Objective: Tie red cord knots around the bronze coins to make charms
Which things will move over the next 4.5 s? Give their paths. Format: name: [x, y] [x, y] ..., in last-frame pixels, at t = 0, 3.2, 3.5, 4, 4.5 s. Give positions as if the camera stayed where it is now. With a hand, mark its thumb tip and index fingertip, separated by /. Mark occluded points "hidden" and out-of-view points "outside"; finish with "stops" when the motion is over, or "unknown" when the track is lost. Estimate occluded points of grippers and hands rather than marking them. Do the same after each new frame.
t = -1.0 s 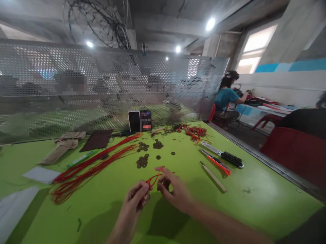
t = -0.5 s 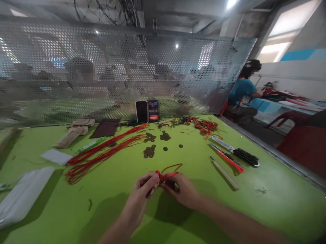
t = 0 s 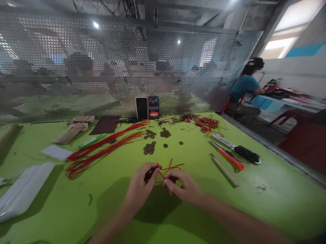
left hand: [160, 170]/[161, 170] [159, 170]/[162, 171] [160, 171]/[162, 171] [161, 173]/[162, 176] [161, 174]/[161, 178]
right hand: [165, 182]/[165, 188] [157, 185]/[150, 185] [164, 164]/[162, 163] [163, 174]/[161, 172] [163, 173]/[160, 171]

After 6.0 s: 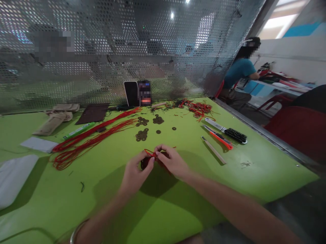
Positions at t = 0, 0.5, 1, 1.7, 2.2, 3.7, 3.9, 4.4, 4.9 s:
red cord charm with bronze coins: [152, 157] [152, 156] [152, 157] [154, 157] [159, 159] [148, 151] [151, 155] stops
left hand: [154, 160]/[156, 159] [154, 159]/[155, 160] [154, 160]/[157, 158] [157, 158]/[158, 160] [162, 163]/[163, 162] [151, 153]/[152, 152] [155, 158]/[156, 154] [156, 158]/[157, 155] [155, 161]/[155, 156]
right hand: [156, 153]/[153, 155] [157, 153]/[156, 152] [160, 158]/[160, 158] [172, 134]/[172, 137] [183, 125]/[183, 126] [158, 158]/[160, 164] [156, 153]/[153, 152] [157, 155]/[156, 156] [155, 155]/[156, 157]

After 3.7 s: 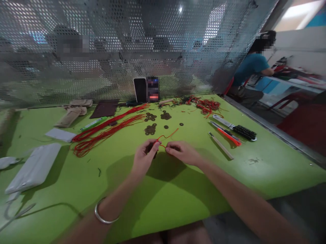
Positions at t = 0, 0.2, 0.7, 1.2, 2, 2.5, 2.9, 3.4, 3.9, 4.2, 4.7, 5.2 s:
red cord charm with bronze coins: [157, 143] [160, 146] [162, 146] [162, 148] [162, 149] [161, 148] [167, 148] [165, 151] [165, 146] [162, 152] [160, 153] [162, 156]
left hand: [160, 144]/[161, 144] [164, 149]/[165, 146] [164, 149]/[165, 147] [164, 152]/[163, 147] [163, 153]/[162, 148] [163, 152]/[162, 143] [165, 152]/[166, 144] [168, 155]/[168, 152] [167, 151]/[168, 152] [165, 155]/[165, 158] [163, 159]/[162, 158] [164, 158]/[164, 154]
right hand: [166, 149]/[168, 155] [165, 144]/[162, 144] [165, 147]/[164, 147] [164, 145]/[164, 148] [167, 144]/[165, 149] [167, 150]/[166, 148] [171, 147]/[173, 147] [172, 149]/[174, 149] [166, 149]/[168, 149] [163, 153]/[162, 149] [162, 154]/[161, 150] [161, 160]/[164, 162]

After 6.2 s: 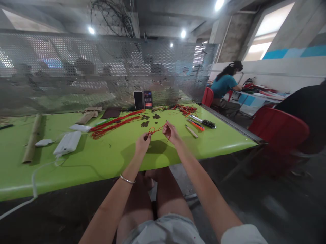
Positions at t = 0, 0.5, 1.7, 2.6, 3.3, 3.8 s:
right hand: [166, 122]/[166, 128] [177, 118]/[175, 123] [178, 118]/[176, 123] [170, 121]/[169, 124] [162, 134]/[159, 132] [156, 143]/[150, 139]

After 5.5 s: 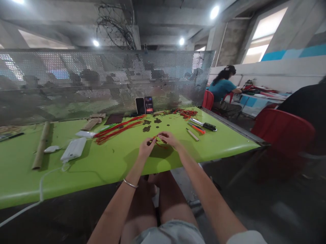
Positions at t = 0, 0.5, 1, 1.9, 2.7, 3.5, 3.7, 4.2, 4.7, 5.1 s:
right hand: [159, 137]/[157, 137] [156, 139]/[153, 139] [157, 136]/[156, 137] [155, 139]/[154, 139] [160, 133]/[159, 133] [164, 131]/[163, 131] [162, 133]/[160, 129] [156, 139]/[156, 138] [160, 134]/[159, 135] [155, 140]/[156, 141]

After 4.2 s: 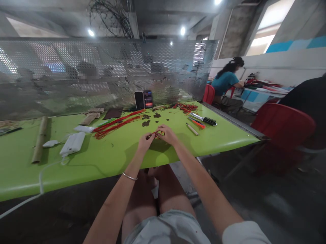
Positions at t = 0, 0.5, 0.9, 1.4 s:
red cord charm with bronze coins: [154, 134] [156, 134] [151, 133] [145, 131]
left hand: [156, 134]/[156, 137] [159, 136]/[159, 138] [152, 131]/[154, 133] [145, 129]/[147, 129]
right hand: [155, 134]/[155, 133] [159, 129]/[158, 129] [154, 134]/[154, 135] [155, 135]/[157, 140]

